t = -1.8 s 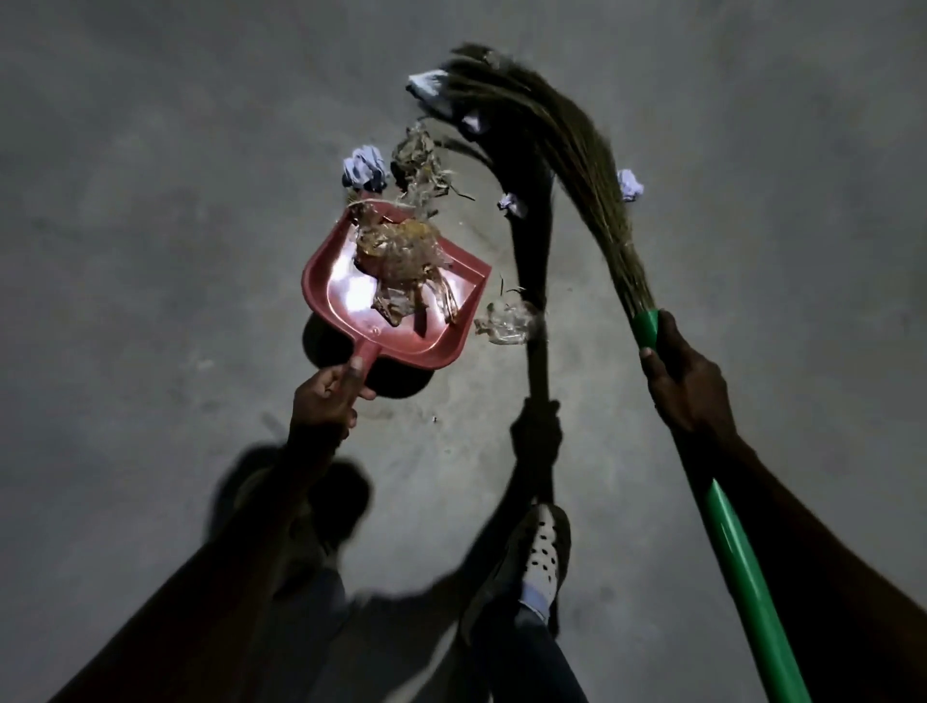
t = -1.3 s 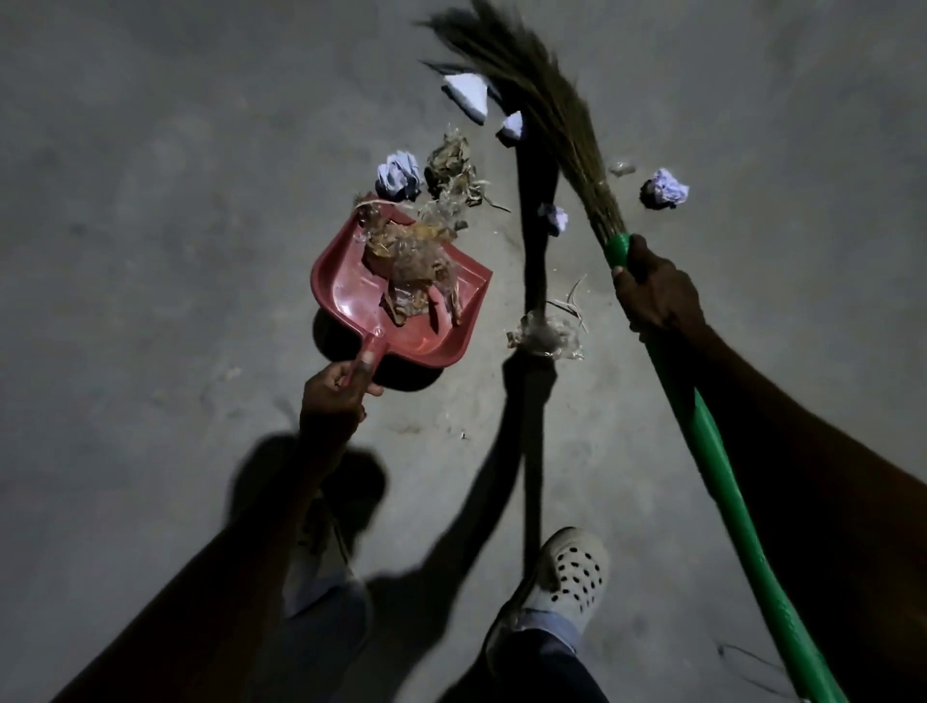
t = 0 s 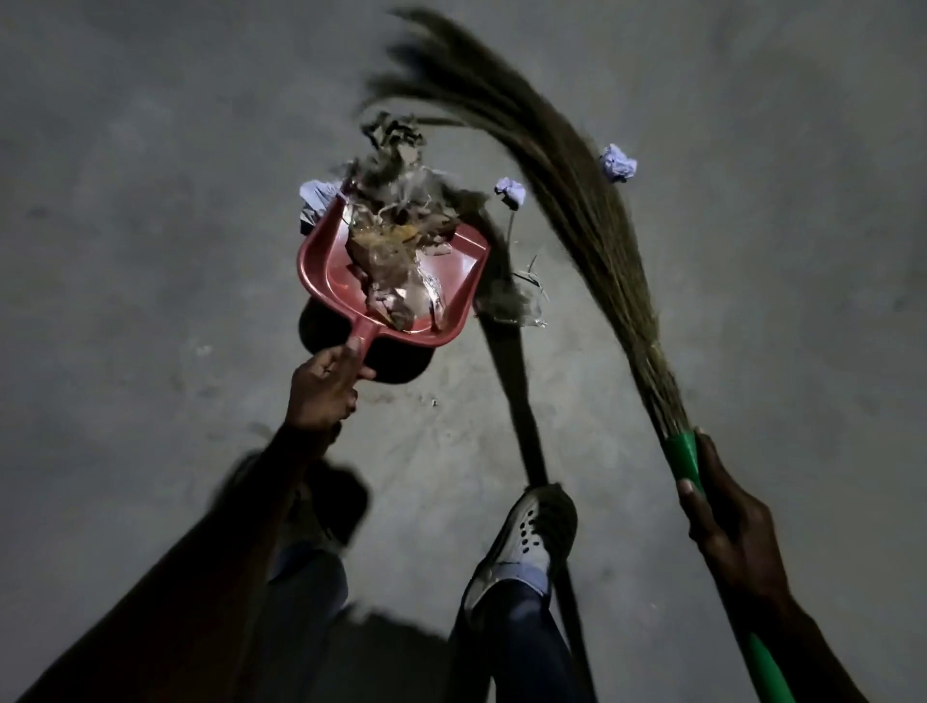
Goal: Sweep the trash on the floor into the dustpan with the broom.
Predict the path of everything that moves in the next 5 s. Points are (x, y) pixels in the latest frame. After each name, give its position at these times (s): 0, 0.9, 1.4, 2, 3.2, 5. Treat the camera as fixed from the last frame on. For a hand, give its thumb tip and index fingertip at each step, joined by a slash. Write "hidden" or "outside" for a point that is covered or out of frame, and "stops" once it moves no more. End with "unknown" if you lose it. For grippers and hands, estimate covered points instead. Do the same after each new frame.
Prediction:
red plastic dustpan: (391, 272) (444, 314) (452, 322) (437, 242) (406, 339) hidden
grass broom with green handle: (645, 355) (675, 327) (577, 397) (580, 372) (566, 384) hidden
crumpled white paper ball: (617, 162) (620, 167) (424, 214) hidden (390, 205) (390, 205)
flat white scrap: (426, 72) (426, 72) (378, 219) hidden (361, 227) (361, 227)
crumpled brown paper: (394, 138) (513, 137) (418, 175) hidden hidden (343, 167)
crumpled yellowish plastic wrapper: (391, 258) (442, 312) (459, 317) (411, 219) (397, 339) hidden
left hand: (354, 339)/(365, 366) (402, 376)/(404, 398) (419, 380)/(420, 401) (396, 313)/(405, 335) (371, 395)/(370, 419) unknown
right hand: (678, 481)/(698, 432) (678, 366)/(695, 340) (611, 480)/(618, 436) (629, 516)/(642, 453) (593, 459)/(601, 420) unknown

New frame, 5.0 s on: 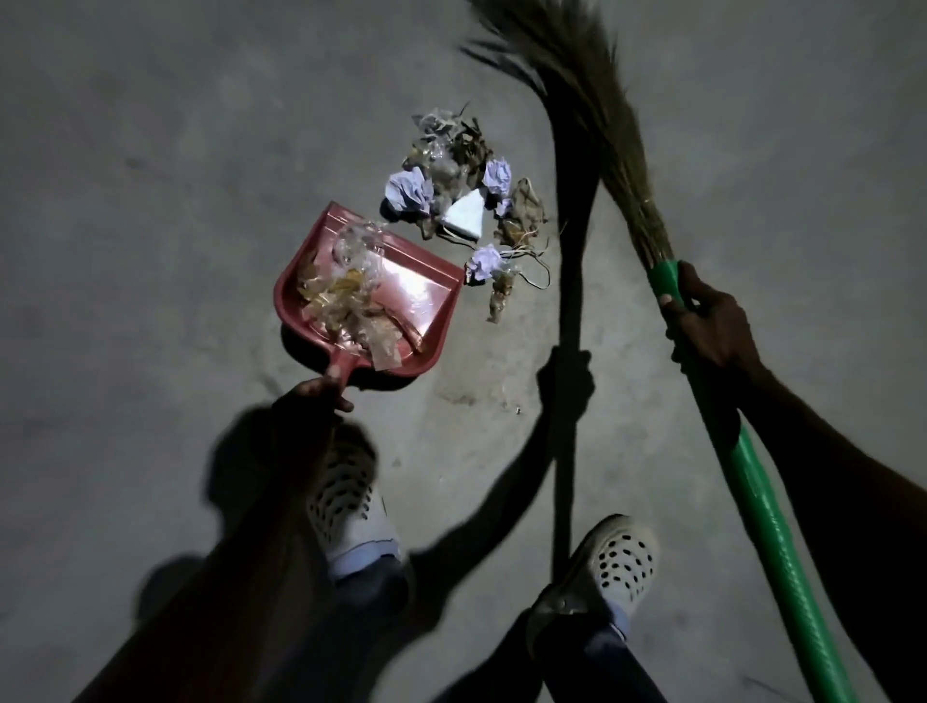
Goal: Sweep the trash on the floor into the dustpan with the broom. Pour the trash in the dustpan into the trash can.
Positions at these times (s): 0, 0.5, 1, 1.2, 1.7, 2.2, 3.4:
red plastic dustpan: hidden hidden (414, 266) (429, 229) (477, 49) (499, 135) hidden
grass broom with green handle: hidden hidden (614, 355) (693, 322) (876, 224) (853, 272) hidden
large crumpled white paper: (408, 190) (402, 183) (393, 172) (409, 107) outside hidden hidden
crumpled white paper ball: (497, 178) (486, 209) (470, 256) (502, 219) (580, 45) hidden hidden
small crumpled white paper: (485, 261) hidden hidden hidden (494, 287) stops
flat white scrap: (465, 215) (454, 231) (438, 254) (470, 206) (544, 21) (589, 97) hidden
crumpled brown paper: (466, 145) (476, 156) (488, 169) (541, 56) outside (519, 109) hidden
crumpled yellowish plastic wrapper: hidden hidden (381, 258) (389, 209) (399, 40) (427, 134) hidden

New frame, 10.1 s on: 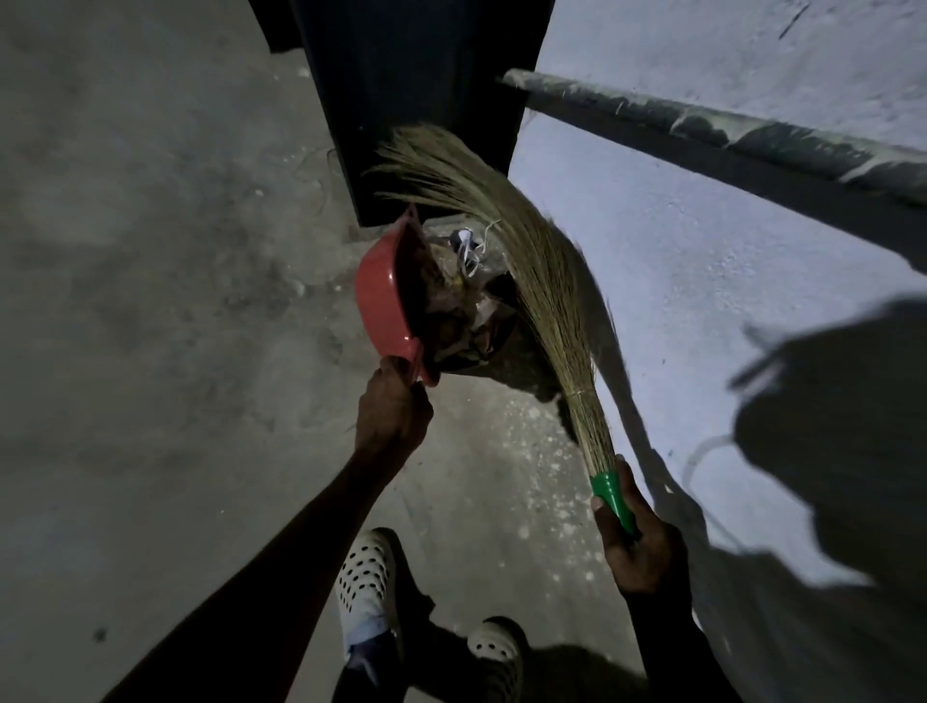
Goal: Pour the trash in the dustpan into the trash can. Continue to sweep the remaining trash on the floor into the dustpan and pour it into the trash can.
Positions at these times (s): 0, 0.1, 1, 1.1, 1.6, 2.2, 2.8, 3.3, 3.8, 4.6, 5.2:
red plastic dustpan: hidden (393, 296) (395, 311) (393, 310) (256, 307) hidden hidden hidden hidden hidden hidden
grass broom with green handle: hidden (581, 389) (554, 403) (551, 404) (531, 431) hidden hidden hidden hidden hidden hidden

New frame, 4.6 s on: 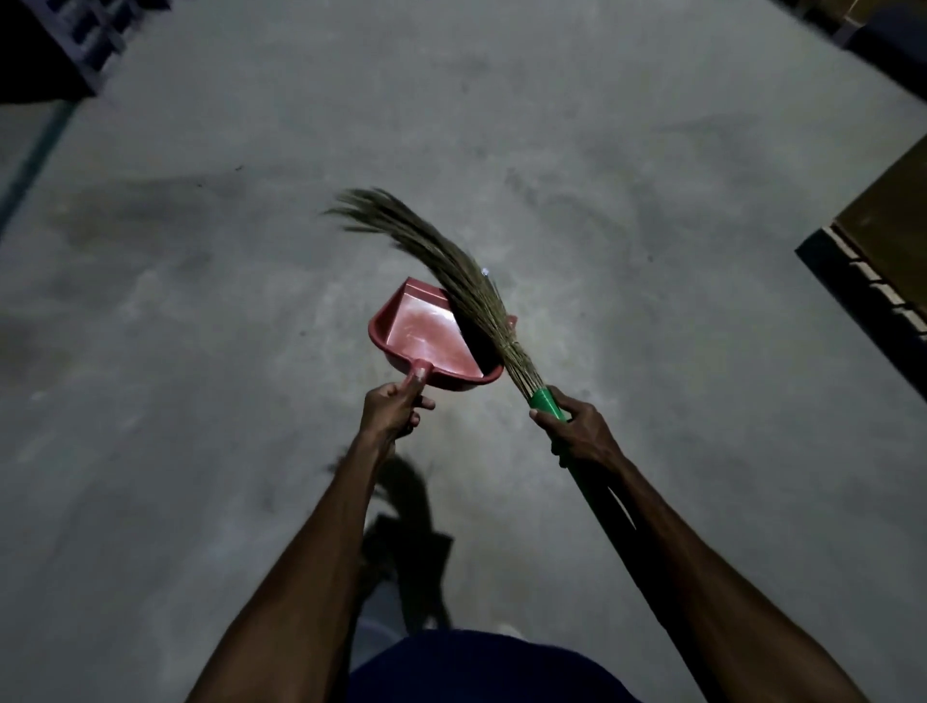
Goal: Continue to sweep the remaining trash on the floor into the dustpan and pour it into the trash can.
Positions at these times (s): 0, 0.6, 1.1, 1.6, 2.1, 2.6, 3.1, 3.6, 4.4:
red plastic dustpan: (436, 336) (351, 217) (345, 214) (369, 260) (377, 292) (387, 297) (384, 282) (371, 260) (354, 261)
grass broom with green handle: (510, 348) (448, 233) (429, 233) (427, 304) (439, 328) (422, 343) (417, 316) (441, 267) (394, 293)
small crumpled white paper: (443, 314) (443, 314) (443, 314) (443, 314) (443, 314) (433, 305) (392, 270) (390, 245) (368, 240)
tangle of string and scraps: hidden (462, 317) (462, 317) (462, 317) (462, 317) (444, 305) (410, 277) (406, 269) (406, 269)
left hand: (429, 362)/(422, 391) (341, 232)/(331, 251) (331, 219)/(324, 229) (353, 264)/(349, 268) (361, 295)/(359, 301) (369, 298)/(367, 303) (367, 283)/(365, 288) (351, 264)/(351, 267) (339, 265)/(337, 271)
right hand: (530, 412)/(546, 386) (435, 267)/(463, 265) (408, 252)/(431, 259) (397, 315)/(416, 323) (416, 339)/(433, 346) (401, 358)/(419, 362) (395, 336)/(410, 331) (430, 281)/(447, 281) (385, 311)/(398, 305)

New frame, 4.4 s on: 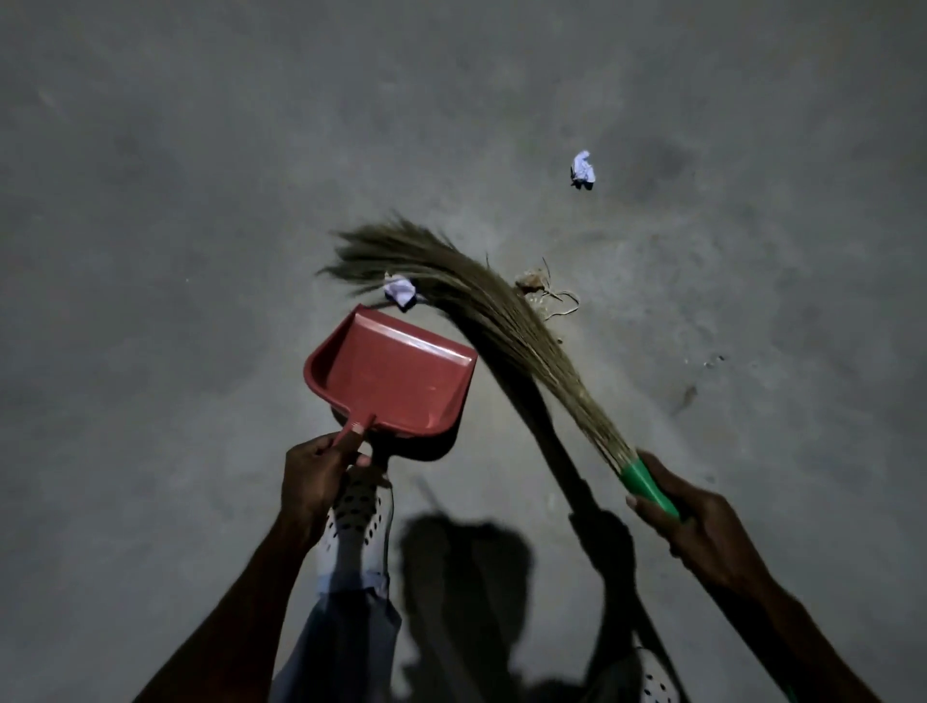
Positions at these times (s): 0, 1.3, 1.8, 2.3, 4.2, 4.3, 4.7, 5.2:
red plastic dustpan: (391, 373) (440, 396) (436, 398) (378, 463) hidden (415, 446) (431, 377) (667, 102)
grass broom with green handle: (579, 406) (607, 510) (624, 401) (516, 373) hidden (536, 583) (589, 535) outside
small crumpled white paper: (400, 291) (417, 317) (393, 336) hidden hidden (398, 390) (403, 286) outside
small crumpled white paper: (582, 168) (582, 168) (582, 168) (582, 168) hidden hidden (391, 228) outside
tangle of string and scraps: (545, 297) (495, 375) (496, 379) (496, 379) hidden (438, 446) (454, 369) (633, 174)
left hand: (367, 421)/(371, 436) (410, 434)/(409, 449) (407, 442)/(406, 461) (349, 541)/(354, 558) unknown
right hand: (631, 503)/(636, 451) (640, 622)/(656, 564) (648, 514)/(674, 462) (561, 461)/(575, 408) unknown

